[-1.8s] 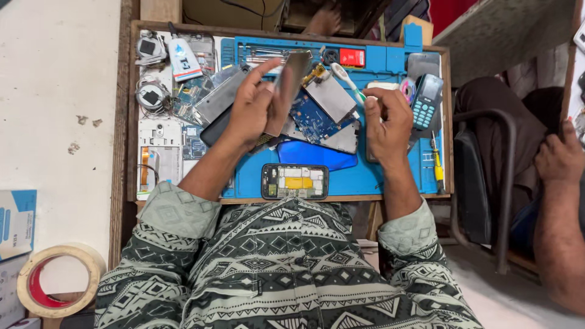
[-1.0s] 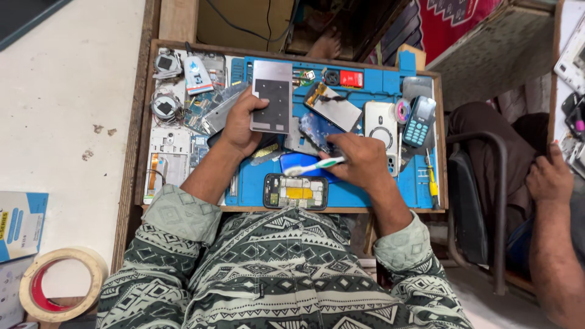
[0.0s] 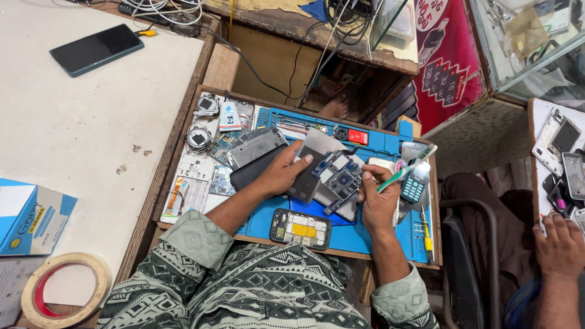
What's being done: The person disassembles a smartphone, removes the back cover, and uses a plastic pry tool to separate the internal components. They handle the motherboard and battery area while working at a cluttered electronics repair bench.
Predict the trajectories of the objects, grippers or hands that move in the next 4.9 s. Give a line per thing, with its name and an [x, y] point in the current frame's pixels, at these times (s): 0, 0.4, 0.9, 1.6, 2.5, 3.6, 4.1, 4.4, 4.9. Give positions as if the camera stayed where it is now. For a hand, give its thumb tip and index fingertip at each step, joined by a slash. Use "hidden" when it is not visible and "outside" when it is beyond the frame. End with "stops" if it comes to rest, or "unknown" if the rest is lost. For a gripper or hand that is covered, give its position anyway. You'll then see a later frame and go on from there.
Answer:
silver and black display panel: [313, 164] [307, 152] [305, 150] [304, 152] [298, 144] [303, 148] [308, 151] [310, 152] [314, 156]
white and green toothbrush: [402, 172] [405, 167] [396, 163] [365, 161] [346, 166] [353, 165] [359, 164] [358, 167] [360, 172]
blue circuit board: [338, 175] [344, 164] [348, 161] [328, 170] [320, 164] [322, 169] [325, 173] [326, 177] [328, 181]
left hand: [310, 157]/[316, 146] [308, 161]/[303, 130] [308, 156]/[306, 138] [309, 156]/[306, 140] [303, 148]/[298, 133] [306, 152]/[301, 133] [312, 156]/[306, 132] [309, 164]/[307, 134] [314, 169]/[315, 143]
right hand: [366, 174]/[364, 169] [368, 173]/[371, 160] [372, 177]/[374, 162] [348, 181]/[349, 166] [350, 176]/[352, 164] [362, 174]/[361, 167] [363, 172]/[367, 167] [361, 173]/[366, 170] [361, 173]/[367, 176]

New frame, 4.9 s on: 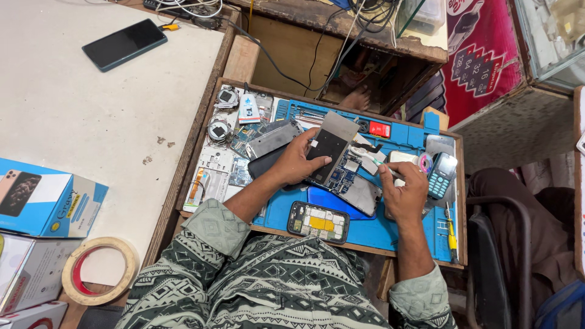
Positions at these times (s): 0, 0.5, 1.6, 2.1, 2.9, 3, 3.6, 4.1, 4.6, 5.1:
right hand: [379, 165]/[385, 169] [377, 167]/[390, 171] [380, 161]/[392, 170] [385, 166]/[399, 171] [379, 166]/[391, 168] [377, 167]/[390, 168] [378, 167]/[392, 166] [376, 166]/[391, 165] [383, 166]/[400, 165] [370, 168]/[385, 165]

